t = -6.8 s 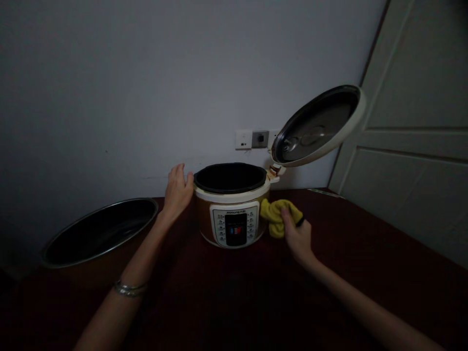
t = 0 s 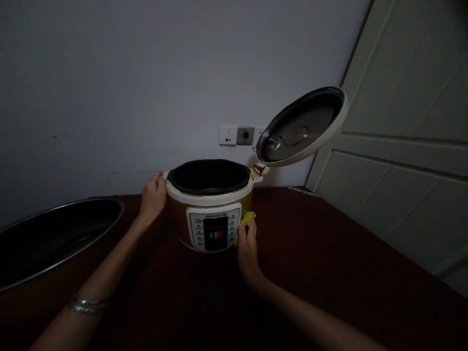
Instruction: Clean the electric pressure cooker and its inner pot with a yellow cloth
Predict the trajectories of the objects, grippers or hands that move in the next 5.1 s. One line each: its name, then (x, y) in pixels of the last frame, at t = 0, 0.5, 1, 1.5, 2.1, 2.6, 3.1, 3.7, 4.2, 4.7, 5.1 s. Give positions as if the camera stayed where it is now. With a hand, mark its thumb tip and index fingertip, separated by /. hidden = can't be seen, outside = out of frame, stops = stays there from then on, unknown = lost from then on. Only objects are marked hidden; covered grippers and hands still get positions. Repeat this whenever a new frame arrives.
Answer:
yellow cloth: (246, 222) (254, 211) (239, 241) (219, 270) (200, 267) (220, 285) (214, 317) (213, 294) (203, 272) (211, 267) (207, 266)
right hand: (243, 224)/(248, 212) (251, 207)/(245, 209) (240, 225)/(235, 230) (225, 294)/(215, 270) (208, 276)/(195, 268) (235, 303)/(218, 281) (233, 341)/(222, 336) (227, 280)/(227, 253) (205, 266)/(210, 267) (223, 259)/(223, 257) (217, 260)/(220, 256)

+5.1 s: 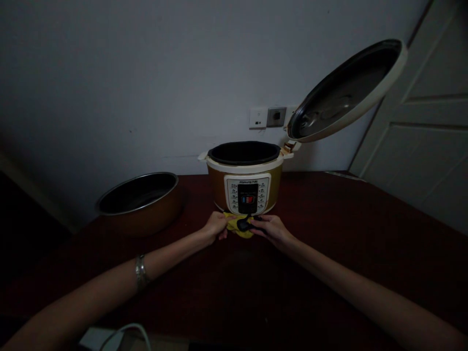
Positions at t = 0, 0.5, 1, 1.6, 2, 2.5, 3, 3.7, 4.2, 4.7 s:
yellow cloth: (239, 225) (271, 216) (247, 224) (237, 223) (241, 224) (263, 219) (231, 221) (193, 184) (192, 192) (195, 205)
left hand: (237, 216)/(235, 227) (263, 215)/(267, 217) (242, 223)/(247, 222) unknown
right hand: (247, 222)/(249, 219) (273, 209)/(278, 210) (255, 217)/(261, 216) (246, 219)/(250, 217) (250, 219)/(254, 218) (268, 209)/(274, 208) (241, 220)/(245, 217) (239, 230)/(238, 233) (230, 230)/(230, 230) (188, 245)/(200, 222)

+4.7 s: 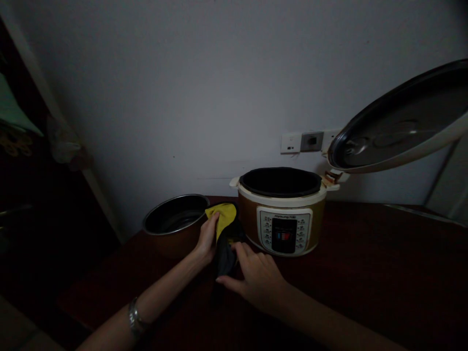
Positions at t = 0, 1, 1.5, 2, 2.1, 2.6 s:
yellow cloth: (227, 232) (249, 259) (256, 245) (239, 244) (239, 246) (230, 212)
left hand: (221, 214)/(226, 214) (234, 264)/(244, 250) (240, 277)/(253, 239) (229, 240)/(241, 227) (234, 240)/(245, 232) (228, 202)/(232, 204)
right hand: (219, 280)/(231, 252) (248, 224)/(243, 221) (250, 208)/(246, 208) (254, 278)/(237, 260) (252, 287)/(236, 264) (283, 302)/(262, 287)

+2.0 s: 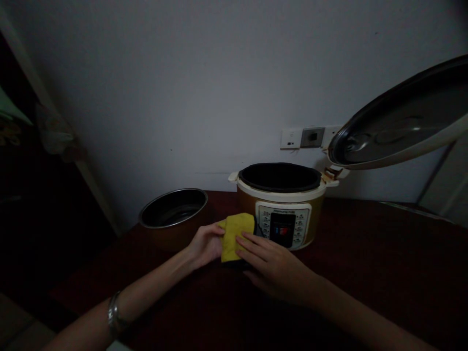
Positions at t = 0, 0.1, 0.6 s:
yellow cloth: (237, 238) (237, 239) (228, 206)
left hand: (227, 233)/(240, 221) (232, 234)/(243, 226) (226, 196)/(231, 198)
right hand: (252, 271)/(235, 253) (250, 279)/(234, 258) (279, 293)/(259, 279)

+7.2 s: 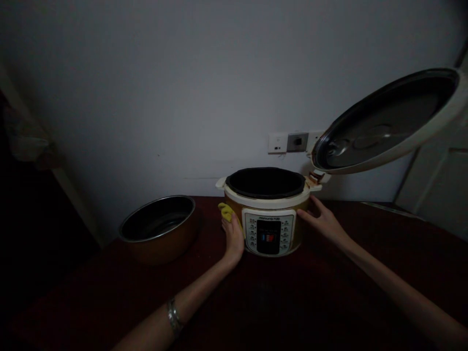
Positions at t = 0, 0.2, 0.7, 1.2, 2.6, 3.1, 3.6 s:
yellow cloth: hidden (233, 210) (233, 199) (233, 201) (232, 198) (269, 220) (255, 215)

